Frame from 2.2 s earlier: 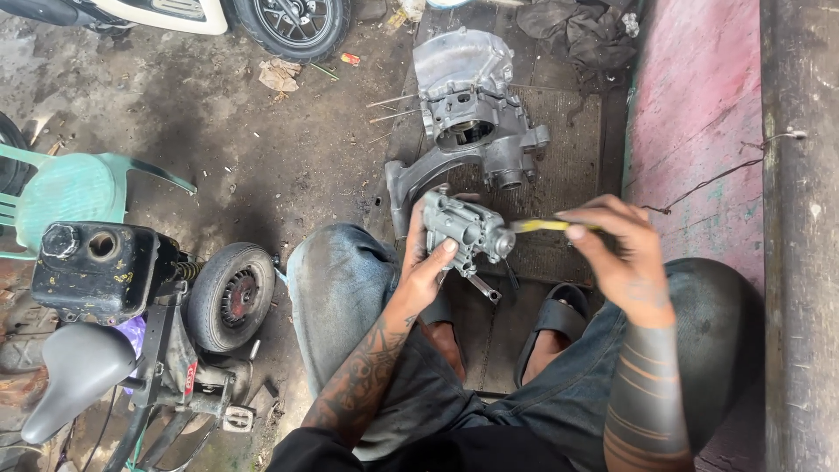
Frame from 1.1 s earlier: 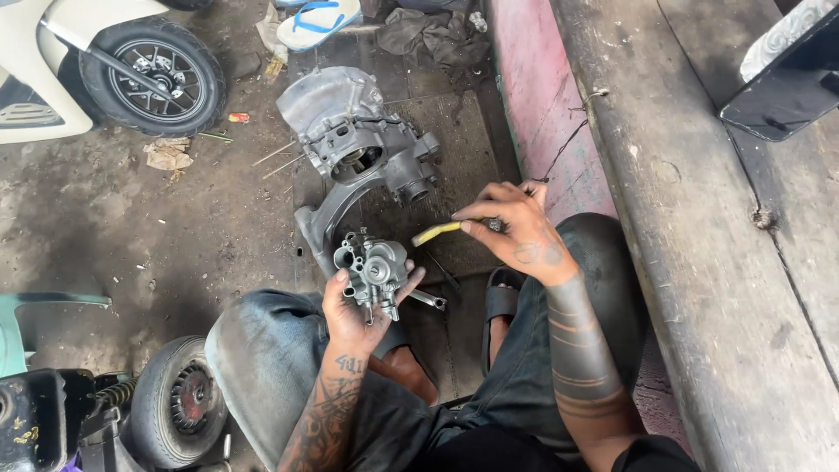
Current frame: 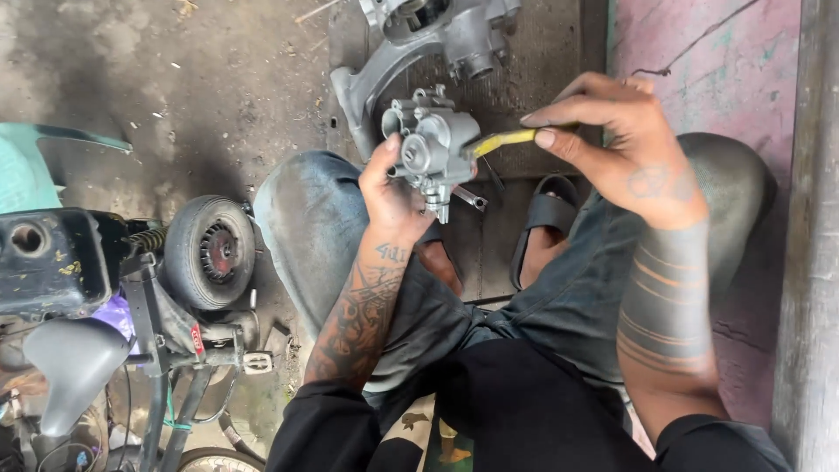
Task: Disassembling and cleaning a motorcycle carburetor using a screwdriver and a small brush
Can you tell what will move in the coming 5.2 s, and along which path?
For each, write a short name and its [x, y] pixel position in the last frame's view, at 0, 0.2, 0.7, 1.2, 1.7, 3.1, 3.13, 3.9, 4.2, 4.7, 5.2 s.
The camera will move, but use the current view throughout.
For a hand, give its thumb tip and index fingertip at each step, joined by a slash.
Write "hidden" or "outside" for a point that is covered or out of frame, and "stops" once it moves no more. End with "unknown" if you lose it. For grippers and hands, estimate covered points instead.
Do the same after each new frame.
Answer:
silver metal carburetor: [431, 147] [428, 143] [430, 122] [477, 142] [497, 203] [513, 183] [513, 183] [499, 195] [497, 198] [513, 240] [499, 248]
small yellow-handled brush: [535, 135] [534, 139] [530, 111] [607, 56] [612, 232] [619, 239] [620, 234] [652, 222] [714, 155] [624, 200] [609, 212]
left hand: [392, 143]/[428, 124] [384, 129]/[419, 109] [390, 107]/[457, 100] [420, 105]/[509, 101] [462, 156]/[528, 176] [463, 140]/[513, 170] [464, 142]/[513, 173] [458, 158]/[513, 166] [458, 163]/[520, 166] [482, 227]/[531, 177] [464, 243]/[508, 174]
right hand: [538, 144]/[526, 126] [546, 147]/[529, 126] [540, 123]/[532, 89] [606, 83]/[607, 54] [590, 239]/[565, 228] [629, 239]/[610, 213] [632, 237]/[613, 210] [631, 221]/[620, 205] [660, 188]/[658, 167] [621, 200]/[611, 194] [603, 211]/[596, 204]

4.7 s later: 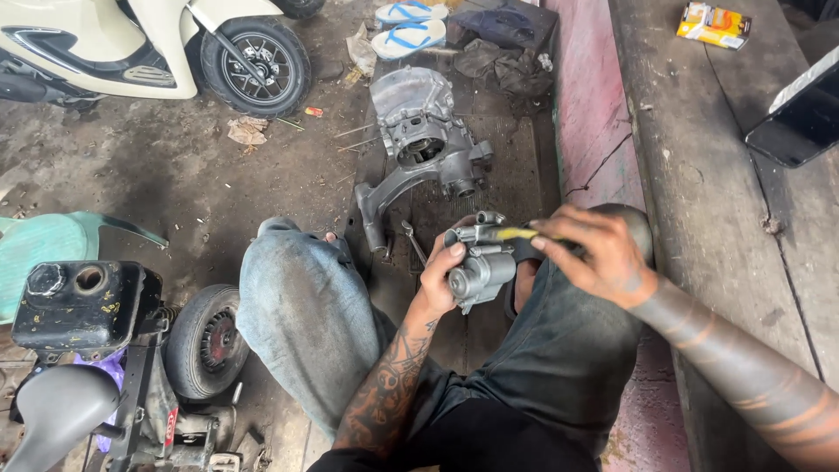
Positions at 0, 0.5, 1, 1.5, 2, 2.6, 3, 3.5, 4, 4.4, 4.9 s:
silver metal carburetor: [478, 262] [469, 265] [494, 273] [499, 282] [501, 277] [505, 273] [501, 280] [486, 287] [481, 281] [476, 281] [474, 278]
small yellow-handled brush: [544, 233] [536, 241] [571, 209] [555, 236] [556, 230] [553, 233] [565, 209] [551, 239] [544, 241] [536, 234] [518, 241]
left hand: [458, 247]/[490, 224] [446, 256]/[475, 219] [491, 293]/[495, 227] [505, 300]/[502, 236] [504, 288]/[502, 229] [509, 290]/[503, 227] [494, 294]/[504, 236] [469, 292]/[490, 228] [463, 288]/[478, 227] [453, 285]/[478, 229] [461, 288]/[466, 223]
right hand: [542, 233]/[536, 231] [533, 240]/[528, 235] [559, 218]/[557, 211] [536, 244]/[532, 238] [533, 241]/[532, 235] [533, 238]/[532, 237] [563, 217]/[554, 222] [535, 248]/[538, 236] [524, 250]/[533, 239] [521, 245]/[529, 237] [512, 244]/[519, 236]

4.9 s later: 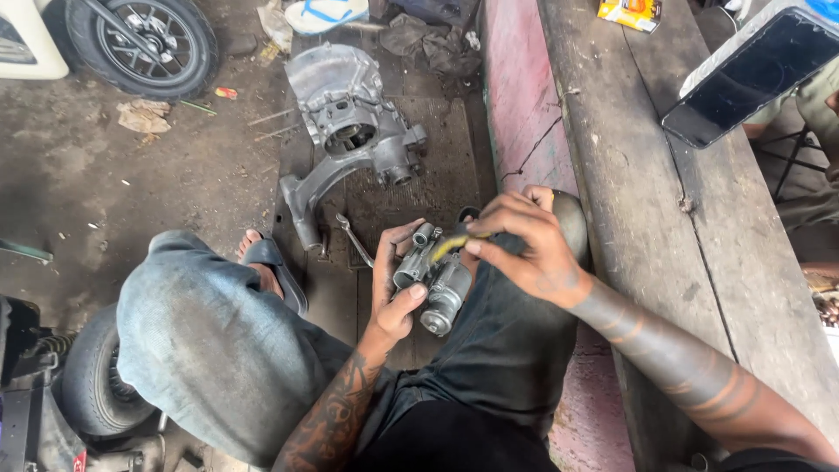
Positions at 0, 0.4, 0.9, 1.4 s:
small yellow-handled brush: [475, 236] [501, 205] [477, 227] [487, 219]
right hand: [469, 240]/[475, 231] [479, 221]/[486, 215] [460, 238]/[469, 233] [474, 228]/[484, 227]

